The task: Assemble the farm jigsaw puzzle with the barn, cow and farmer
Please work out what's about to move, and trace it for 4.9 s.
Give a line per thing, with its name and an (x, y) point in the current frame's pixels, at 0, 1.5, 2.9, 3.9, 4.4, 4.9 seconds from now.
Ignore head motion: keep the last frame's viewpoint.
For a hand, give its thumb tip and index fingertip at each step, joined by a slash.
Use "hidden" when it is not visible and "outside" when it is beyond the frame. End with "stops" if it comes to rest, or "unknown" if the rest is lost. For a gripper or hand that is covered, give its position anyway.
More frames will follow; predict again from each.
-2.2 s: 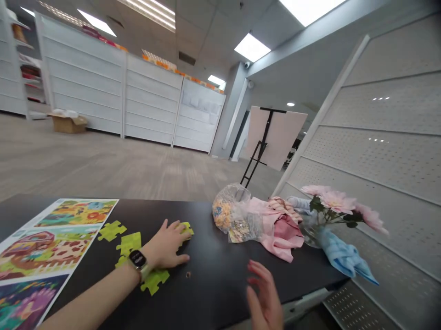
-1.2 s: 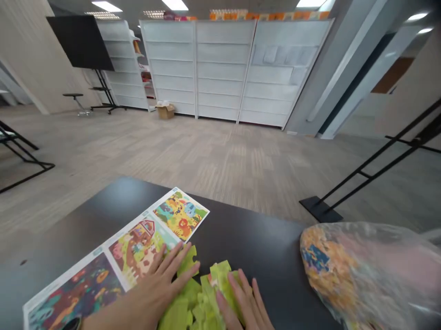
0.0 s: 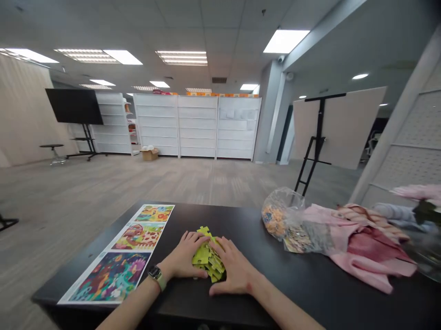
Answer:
bunch of green-backed puzzle pieces: (208, 257) (239, 241) (238, 238) (245, 233) stops
smaller bunch of green-backed puzzle pieces: hidden (205, 260) (211, 252) (231, 276) (230, 274) (231, 285)
left hand: (207, 283)/(211, 240) (201, 309)/(216, 254) (217, 246)/(213, 248) (239, 284)/(232, 262) (239, 289)/(233, 261) (242, 302)/(234, 267)
right hand: (214, 294)/(209, 244) (242, 238)/(237, 227) (243, 235)/(237, 226) (248, 229)/(244, 222) stops

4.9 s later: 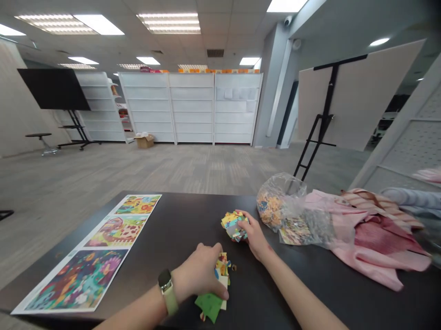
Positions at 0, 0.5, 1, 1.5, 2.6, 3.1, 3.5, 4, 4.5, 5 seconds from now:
bunch of green-backed puzzle pieces: (234, 225) (234, 227) (234, 227) (233, 228) (215, 270) (357, 293) (360, 273) (332, 258) stops
smaller bunch of green-backed puzzle pieces: (216, 285) (218, 290) (217, 279) (221, 296) hidden hidden hidden hidden hidden hidden
clear plastic puzzle bag: (305, 226) (305, 226) (305, 226) (305, 226) (305, 226) (305, 226) (313, 230) (219, 252) (211, 242) (202, 222)
bunch of farm puzzle pieces: hidden hidden hidden hidden hidden hidden hidden (213, 281) (206, 260) (197, 234)
left hand: (227, 305)/(221, 264) (227, 312)/(220, 268) (226, 299)/(221, 260) (229, 324)/(225, 270) (218, 281)/(222, 249) (318, 259)/(312, 230) (308, 242)/(305, 238) (201, 222)/(202, 219) (182, 258)/(192, 244) (187, 200)/(185, 203)
right hand: (238, 221)/(235, 212) (237, 222)/(235, 212) (238, 224)/(235, 213) (238, 226)/(233, 215) (206, 299)/(213, 238) (353, 274)/(361, 265) (359, 257)/(362, 249) (338, 241)/(341, 235) (232, 295)/(219, 270) (221, 208)/(216, 213)

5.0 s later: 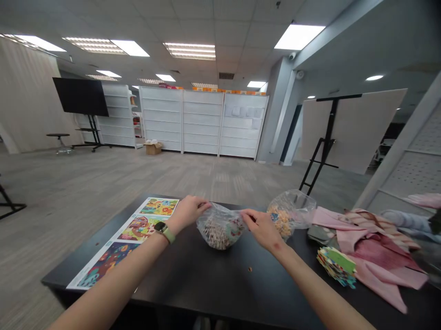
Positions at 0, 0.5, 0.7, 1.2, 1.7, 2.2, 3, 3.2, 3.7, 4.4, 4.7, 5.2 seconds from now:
puzzle reference picture sheet: (138, 230) (138, 230) (138, 230) (138, 230) (138, 230) (138, 230) (138, 230) (138, 230) (138, 230) (157, 250) (153, 240) (155, 235)
clear plastic puzzle bag: (221, 225) (224, 219) (233, 208) (303, 187) (347, 231) stops
bunch of farm puzzle pieces: (220, 234) (219, 235) (223, 237) (231, 241) (231, 241) (225, 240) (227, 243) (228, 244) (238, 248) (235, 246) (250, 232) (250, 232)
left hand: (212, 204)/(208, 207) (200, 199)/(210, 202) (214, 217)/(217, 216) (220, 254)/(222, 229) (216, 237)/(217, 225) (219, 229)/(221, 226) (217, 265)/(219, 239) (217, 275)/(215, 240) (195, 251)/(193, 238) (190, 277)/(195, 251) (187, 250)/(188, 232) (210, 281)/(221, 268)
right hand: (243, 213)/(237, 217) (252, 203)/(248, 208) (263, 195)/(259, 198) (338, 195)/(340, 201) (433, 275)/outside (236, 260)/(241, 230) (230, 253)/(224, 234) (217, 262)/(212, 240) (232, 254)/(230, 243) (244, 255)/(228, 239) (219, 259)/(212, 242) (229, 240)/(224, 234)

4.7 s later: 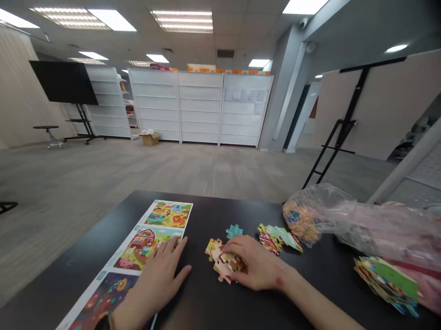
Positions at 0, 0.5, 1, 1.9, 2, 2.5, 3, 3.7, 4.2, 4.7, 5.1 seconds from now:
cream cow piece with brown spot: hidden (232, 279) (216, 297) (212, 293) (215, 299) (218, 303) (218, 302) (203, 300) (197, 300) (201, 298) (202, 298)
cow piece with large brown patches: hidden (222, 256) (221, 259) (234, 285) (237, 284) (236, 282) (235, 282) (230, 282) (224, 288) stops
left hand: (188, 265)/(188, 239) (219, 303)/(232, 286) (196, 311)/(204, 302) (207, 315)/(213, 288) (208, 319)/(214, 295) (211, 321)/(215, 300) (209, 319)/(215, 296) (198, 321)/(215, 277) (184, 319)/(212, 274) (190, 316)/(216, 275) (191, 315)/(217, 274)
right hand: (231, 279)/(220, 255) (242, 252)/(234, 242) (223, 274)/(222, 263) (243, 299)/(226, 281) (242, 303)/(229, 286) (239, 301)/(226, 292) (240, 299)/(226, 292) (235, 278)/(225, 274) (227, 304)/(216, 275) (225, 306)/(218, 284) (225, 302)/(216, 285)

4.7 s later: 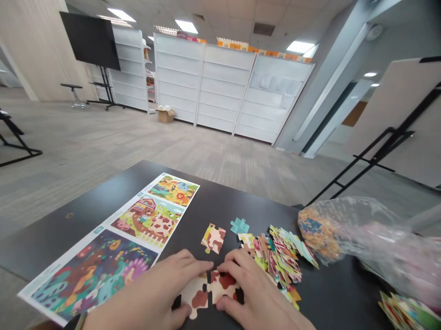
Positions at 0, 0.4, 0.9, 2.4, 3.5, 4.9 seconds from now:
cream cow piece with brown spot: (196, 294) (197, 294) (199, 295) (191, 275) (185, 253) hidden
cow piece with large brown patches: (224, 287) (224, 287) (224, 291) (223, 312) (215, 304) (213, 312)
cream and tan cow piece: hidden hidden hidden hidden (217, 263) (223, 282)
left hand: (179, 310)/(216, 272) (181, 307)/(217, 270) (187, 303)/(217, 292) (181, 281)/(202, 272) (207, 323)/(223, 306) (222, 280)/(205, 278)
right hand: (220, 307)/(215, 280) (220, 302)/(213, 281) (219, 310)/(213, 289) (217, 325)/(220, 302) (229, 278)/(217, 254) (229, 272)/(224, 256)

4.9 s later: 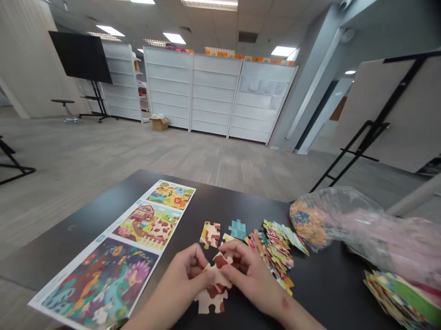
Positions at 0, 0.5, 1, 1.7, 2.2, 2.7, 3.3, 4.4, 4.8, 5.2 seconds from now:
cow piece with large brown patches: (212, 299) (209, 292) (210, 290) (212, 292) (212, 290) (213, 291) (211, 292) (198, 270) (196, 275) (197, 287)
cream and tan cow piece: (220, 272) (234, 292) (232, 295) (234, 292) (233, 292) (234, 292) (234, 294) (246, 293) stops
cow piece with yellow edge: (210, 235) (210, 235) (210, 235) (210, 235) (210, 235) (210, 235) (210, 235) (210, 235) (211, 234) (232, 246)
left hand: (218, 270)/(203, 271) (205, 309)/(221, 274) (206, 306)/(222, 279) (210, 305)/(226, 299) (209, 307)/(222, 288) (210, 306)/(221, 294) (209, 306)/(220, 293) (193, 279)/(204, 269) (187, 285)/(203, 257) (195, 290)/(196, 281)
right hand: (224, 263)/(220, 251) (231, 280)/(227, 283) (233, 285)/(225, 289) (238, 309)/(224, 289) (238, 310)/(222, 295) (233, 306)/(221, 300) (231, 307)/(225, 304) (236, 261)/(229, 256) (215, 242)/(206, 222) (234, 242)/(227, 231)

